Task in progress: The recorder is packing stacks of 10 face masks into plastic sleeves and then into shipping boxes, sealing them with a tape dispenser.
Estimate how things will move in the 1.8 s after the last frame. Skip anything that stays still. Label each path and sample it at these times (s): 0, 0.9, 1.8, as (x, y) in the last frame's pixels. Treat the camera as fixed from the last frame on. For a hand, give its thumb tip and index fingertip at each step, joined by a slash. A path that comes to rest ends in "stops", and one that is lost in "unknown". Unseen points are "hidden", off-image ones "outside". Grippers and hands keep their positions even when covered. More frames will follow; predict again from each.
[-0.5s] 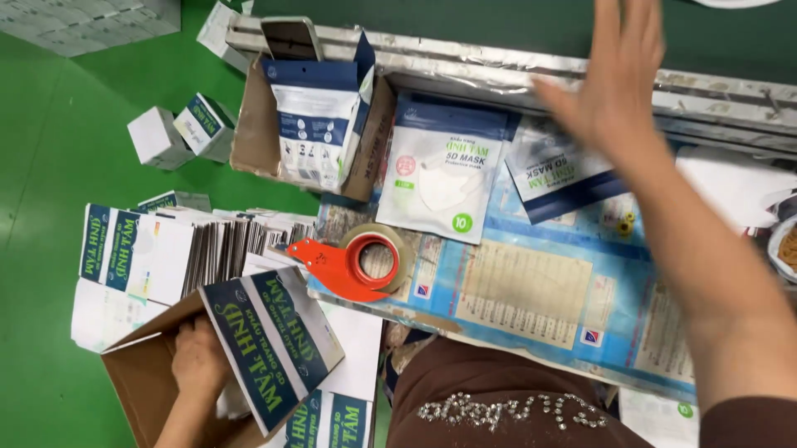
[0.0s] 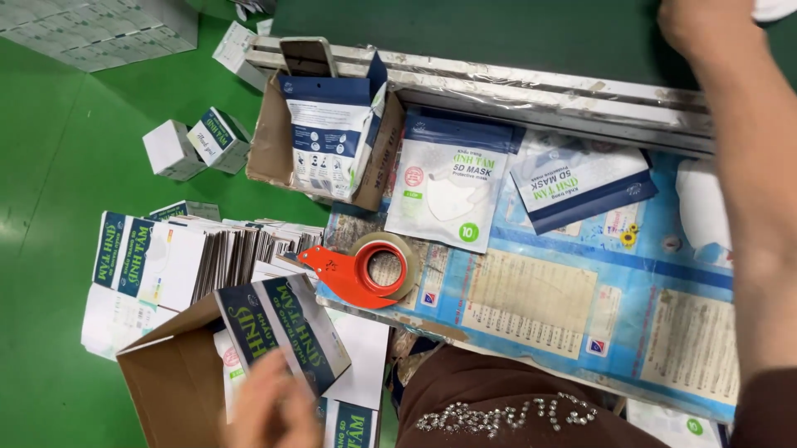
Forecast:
stack of white face masks: (775, 10) (664, 316) (693, 300)
left hand: (300, 370)/(274, 365) (547, 339)/(562, 271) (578, 262)/(593, 247)
right hand: (685, 8)/(688, 13) (622, 339)/(625, 289) (622, 305)/(630, 279)

